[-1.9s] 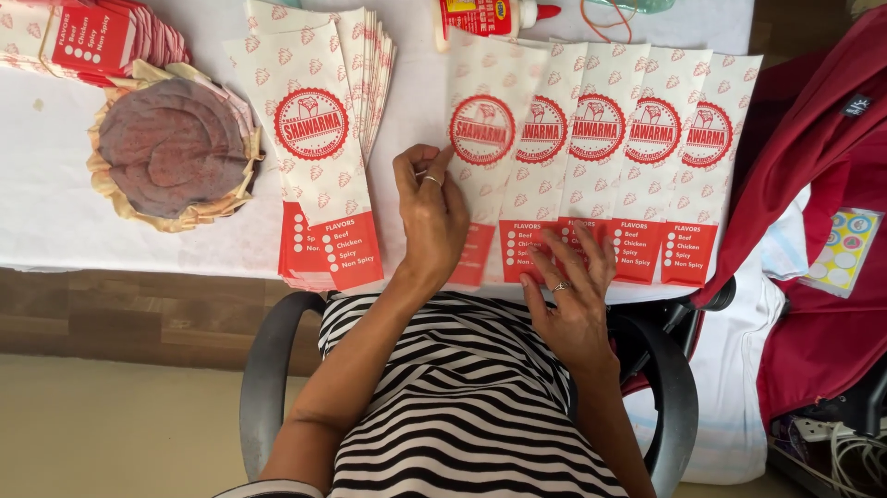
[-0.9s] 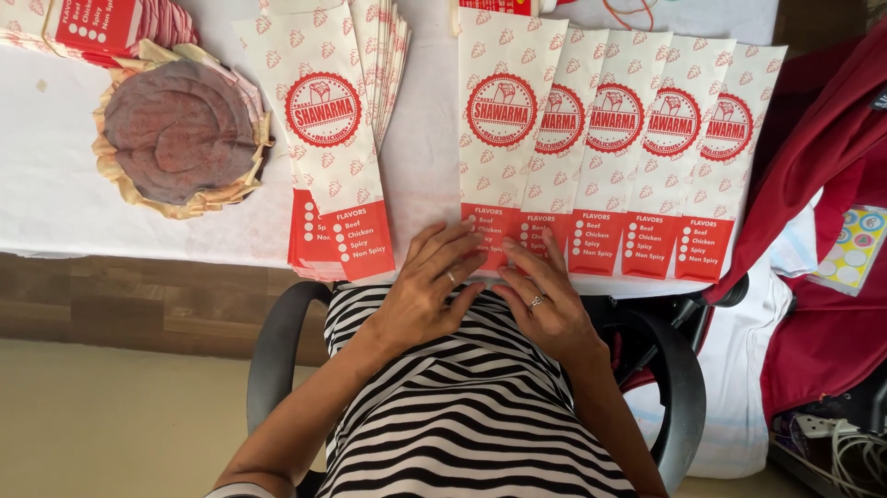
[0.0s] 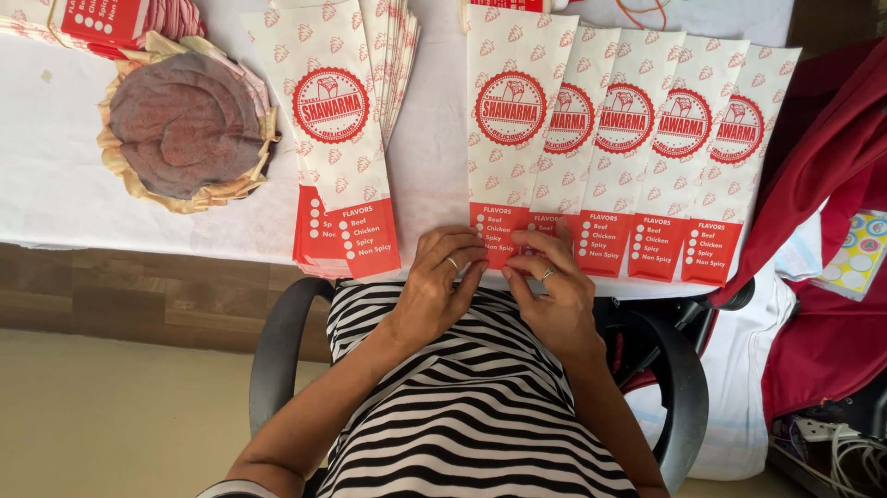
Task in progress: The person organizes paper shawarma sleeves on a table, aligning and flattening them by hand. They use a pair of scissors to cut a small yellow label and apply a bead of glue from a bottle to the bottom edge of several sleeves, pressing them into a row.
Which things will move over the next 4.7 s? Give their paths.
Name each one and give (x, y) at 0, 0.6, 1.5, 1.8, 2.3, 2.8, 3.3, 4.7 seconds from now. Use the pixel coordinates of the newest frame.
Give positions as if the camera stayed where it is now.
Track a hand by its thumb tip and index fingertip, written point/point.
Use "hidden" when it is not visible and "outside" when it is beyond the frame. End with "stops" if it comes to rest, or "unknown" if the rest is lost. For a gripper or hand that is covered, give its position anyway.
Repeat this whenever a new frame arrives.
white and red shawarma paper sleeve: (335, 137) (332, 138) (485, 158) (470, 149) (445, 143) (445, 136) (449, 131) (455, 134)
left hand: (487, 258)/(486, 254) (389, 220)/(361, 183) (459, 234)/(461, 211) (464, 238)/(450, 209) (433, 260)/(431, 247) (427, 270)/(431, 266) (429, 257)/(432, 255) (543, 261)/(542, 238)
right hand: (504, 265)/(509, 262) (506, 268)/(499, 250) (505, 273)/(489, 251) (504, 271)/(481, 245) (447, 289)/(445, 273) (444, 275)/(448, 265) (453, 259)/(458, 259) unknown

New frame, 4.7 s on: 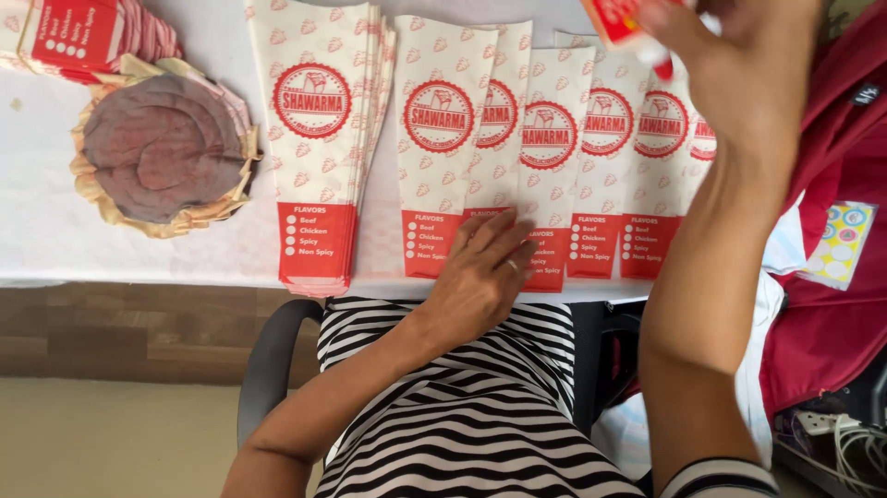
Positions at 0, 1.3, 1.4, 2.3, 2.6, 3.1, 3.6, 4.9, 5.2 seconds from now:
white glue bottle with red label and nozzle: hidden (853, 315) (844, 309) (836, 310) (841, 311) (817, 307) (817, 306) (785, 305) (782, 306)
left hand: (532, 268)/(530, 245) (670, 257)/(676, 260) (679, 264)/(676, 261) (660, 288)/(680, 256) (683, 290)/(683, 252) (672, 250)/(689, 248) (669, 243)/(684, 248) (630, 264)/(635, 251) (623, 256)/(636, 256)

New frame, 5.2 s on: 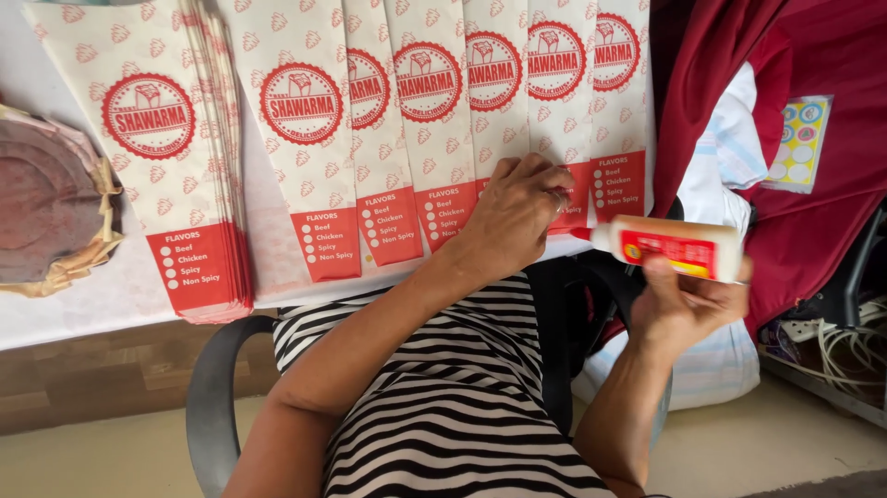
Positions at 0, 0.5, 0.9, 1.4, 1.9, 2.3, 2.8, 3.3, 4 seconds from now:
white glue bottle with red label and nozzle: (672, 250) (639, 246) (696, 249) (574, 247) (598, 250) (613, 248) (568, 242) (562, 242) (565, 250)
left hand: (546, 211)/(558, 209) (548, 209)/(560, 203) (514, 206)/(516, 202) (495, 260)/(499, 221) (491, 231)/(499, 219) (473, 226)/(502, 217) (449, 256)/(448, 238) (451, 258)/(449, 236) (408, 243)/(445, 231)
right hand: (652, 253)/(689, 266) (625, 253)/(681, 241) (683, 259)/(721, 244) (566, 260)/(611, 243) (584, 261)/(622, 257) (597, 256)/(632, 252) (557, 255)/(602, 228) (547, 257)/(591, 239) (550, 261)/(592, 241)

